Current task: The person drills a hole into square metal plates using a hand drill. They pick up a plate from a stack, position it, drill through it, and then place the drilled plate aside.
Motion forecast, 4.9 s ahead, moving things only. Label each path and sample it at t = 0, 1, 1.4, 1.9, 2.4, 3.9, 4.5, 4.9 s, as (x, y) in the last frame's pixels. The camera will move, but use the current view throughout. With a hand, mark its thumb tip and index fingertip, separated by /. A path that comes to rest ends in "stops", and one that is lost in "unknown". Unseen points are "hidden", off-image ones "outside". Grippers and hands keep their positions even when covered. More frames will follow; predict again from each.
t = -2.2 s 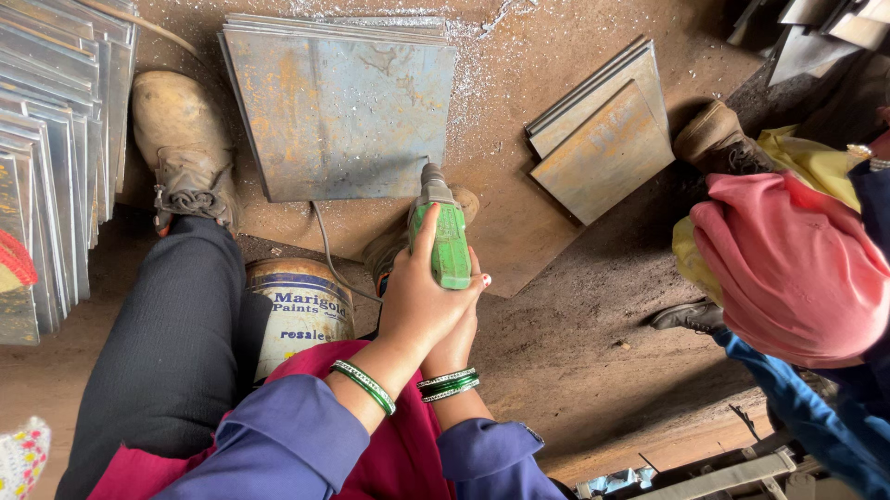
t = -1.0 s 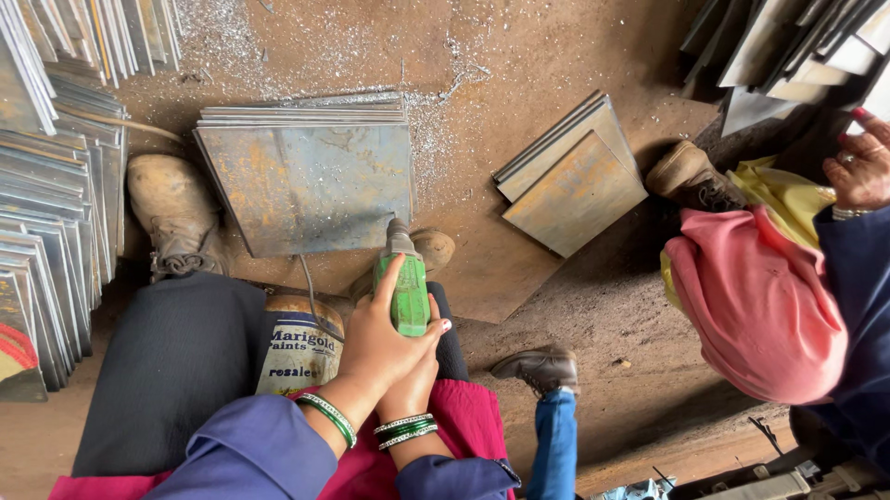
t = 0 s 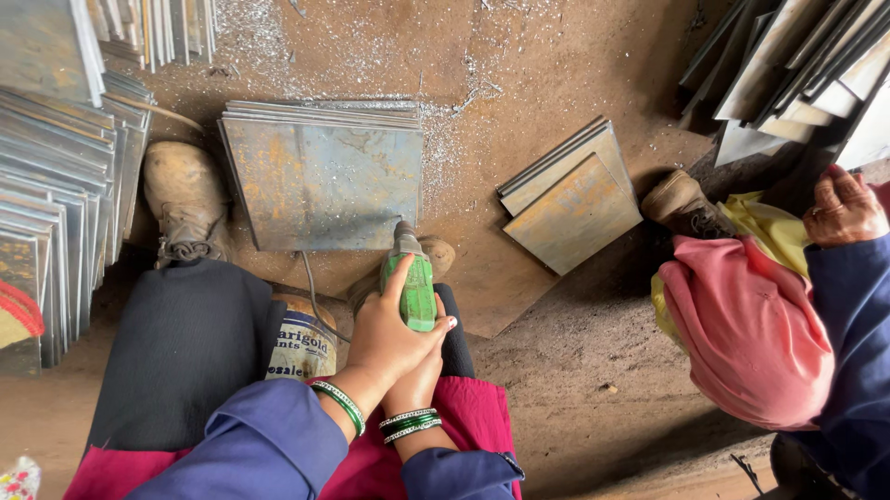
green electric hand drill: (413, 282) (431, 241) (428, 242) (431, 233) (423, 232) (414, 276) (365, 319) (363, 323)
left hand: (450, 323)/(406, 251) (472, 292)/(419, 218) (470, 290)/(415, 217) (476, 282)/(425, 201) (475, 275)/(426, 207) (410, 252)/(389, 238) (393, 324)/(362, 293) (388, 330)/(362, 306)
right hand: (781, 232)/(739, 174) (469, 286)/(454, 253) (472, 284)/(453, 251) (449, 272)/(449, 244) (415, 282)/(452, 251) (400, 327)/(440, 276) (462, 190)/(463, 172) (458, 123)/(461, 99)

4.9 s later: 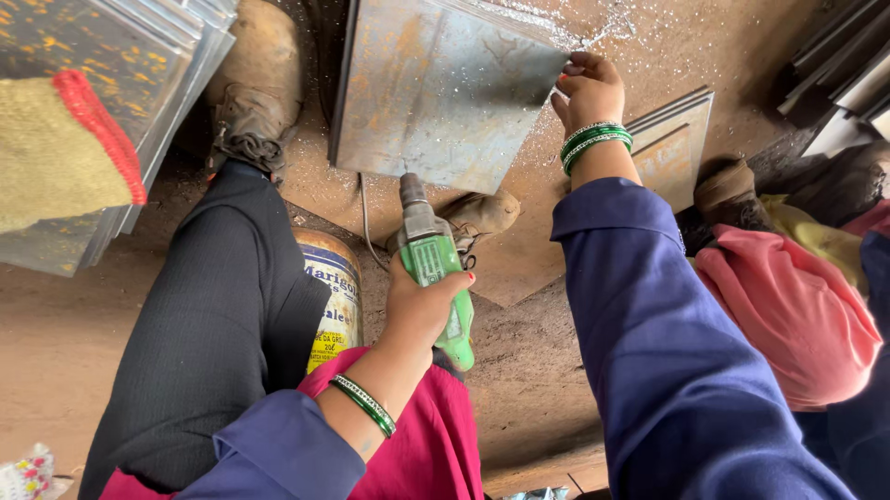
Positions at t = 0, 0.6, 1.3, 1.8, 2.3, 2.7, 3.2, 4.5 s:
green electric hand drill: (432, 267) (431, 260) (426, 257) (423, 258) (393, 372) (363, 354) (380, 340) (377, 334)
rust-stained square metal plate: (445, 94) (437, 96) (436, 117) (438, 120) (412, 139) (315, 163) (253, 132) hidden
left hand: (467, 279)/(428, 248) (465, 274)/(421, 240) (463, 263)/(415, 230) (459, 265)/(413, 239) (435, 389)/(382, 331) (395, 359)/(350, 331) (414, 353)/(351, 319) (410, 354)/(346, 320)
right hand: (564, 80)/(572, 55) (551, 104)/(540, 50) (535, 160)/(565, 114) (518, 156)/(533, 137) (504, 180)/(501, 188) (430, 190)/(436, 201) (492, 199)/(518, 161) outside

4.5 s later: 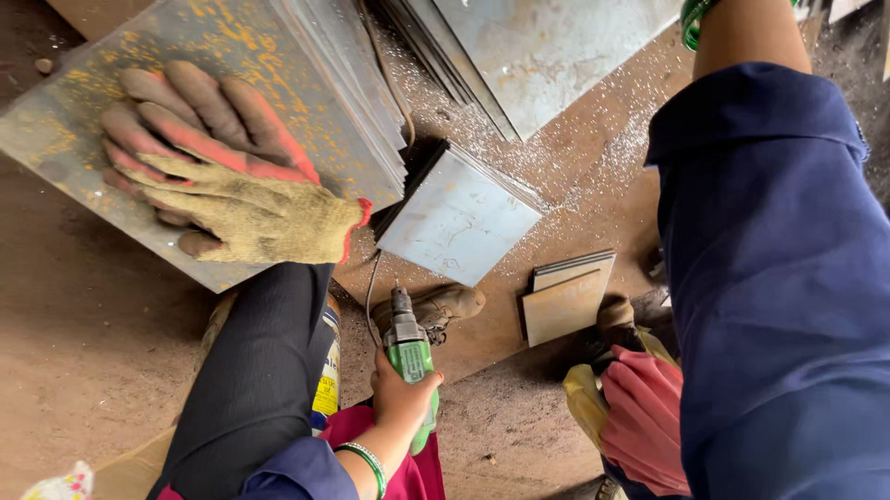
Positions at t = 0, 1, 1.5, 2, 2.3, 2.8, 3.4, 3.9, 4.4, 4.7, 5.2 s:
green electric hand drill: (410, 360) (412, 357) (415, 353) (414, 354) (423, 341) (457, 327) (462, 324) (468, 321) stops
left hand: (436, 378)/(384, 345) (436, 374)/(385, 335) (439, 374)/(387, 335) (438, 372)/(406, 337) (445, 360)/(418, 320) (473, 350)/(454, 317) (478, 346)/(467, 313) (485, 347)/(472, 315) (485, 348)/(469, 312) stops
right hand: (640, 45)/(639, 44) (462, 30)/(473, 10) (395, 13)/outside (539, 34)/(573, 17) (492, 317)/(500, 306) (407, 382)/(460, 354) (426, 355)/(443, 347) (430, 354)/(448, 346) stops

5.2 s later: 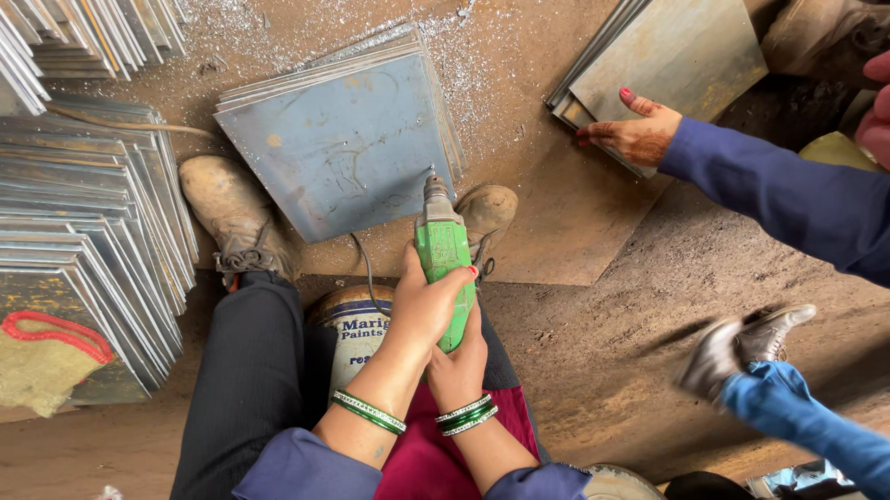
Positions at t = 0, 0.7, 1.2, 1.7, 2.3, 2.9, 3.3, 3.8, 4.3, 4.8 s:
green electric hand drill: (444, 251) (439, 254) (437, 231) (440, 240) (441, 238) (441, 245) (433, 230) (425, 215) (422, 211) (414, 212)
left hand: (468, 270)/(436, 237) (481, 290)/(397, 224) (461, 284)/(402, 193) (473, 294)/(420, 200) (479, 283)/(415, 198) (469, 289)/(406, 210) (465, 279)/(409, 204) (452, 261)/(398, 187) (451, 254)/(396, 179) (444, 249)/(398, 171)
right hand: (416, 326)/(467, 284) (424, 304)/(464, 267) (435, 288)/(427, 274) (431, 295)/(425, 279) (430, 284)/(435, 266) (455, 292)/(449, 267) (454, 285)/(442, 264) (464, 267)/(443, 248) (472, 256)/(442, 236) (464, 258)/(429, 233)

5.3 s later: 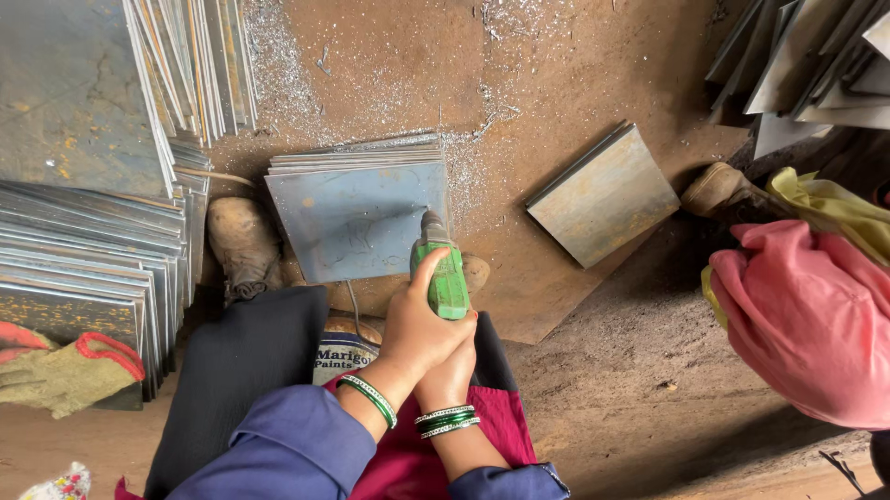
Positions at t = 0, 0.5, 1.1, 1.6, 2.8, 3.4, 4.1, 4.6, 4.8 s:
green electric hand drill: (442, 274) (442, 270) (401, 281) (390, 279) (386, 277) (378, 271) (389, 288) (404, 300) (405, 300)
left hand: (471, 312)/(446, 247) (471, 312)/(447, 247) (430, 327)/(394, 265) (414, 326)/(368, 267) (411, 313)/(376, 256) (410, 306)/(375, 249) (418, 324)/(381, 268) (423, 343)/(390, 290) (424, 341)/(390, 287)
right hand: (466, 313)/(441, 291) (472, 307)/(437, 284) (402, 330)/(424, 311) (428, 322)/(414, 302) (426, 316)/(410, 291) (388, 322)/(402, 292) (419, 319)/(395, 302) (416, 346)/(420, 325) (429, 341)/(420, 323)

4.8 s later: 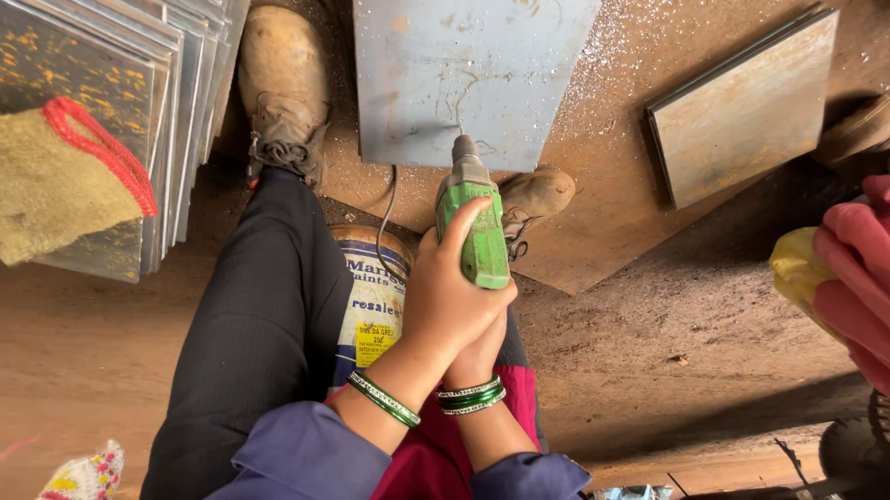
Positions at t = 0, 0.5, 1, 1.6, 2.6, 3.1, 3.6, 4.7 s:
green electric hand drill: (476, 222) (478, 220) (476, 221) (473, 220) (475, 218) (475, 207) (487, 212) (494, 207)
left hand: (508, 280)/(484, 196) (510, 278)/(490, 194) (509, 279)/(488, 193) (508, 279)/(488, 192) (507, 277)/(488, 187) (520, 260)/(485, 167) (528, 258)/(501, 172) (529, 263)/(496, 181)
right hand: (482, 281)/(472, 257) (463, 281)/(472, 259) (459, 283)/(469, 261) (460, 283)/(462, 263) (472, 279)/(463, 257) (507, 258)/(470, 223) (451, 266)/(485, 233) (469, 314)/(509, 247)

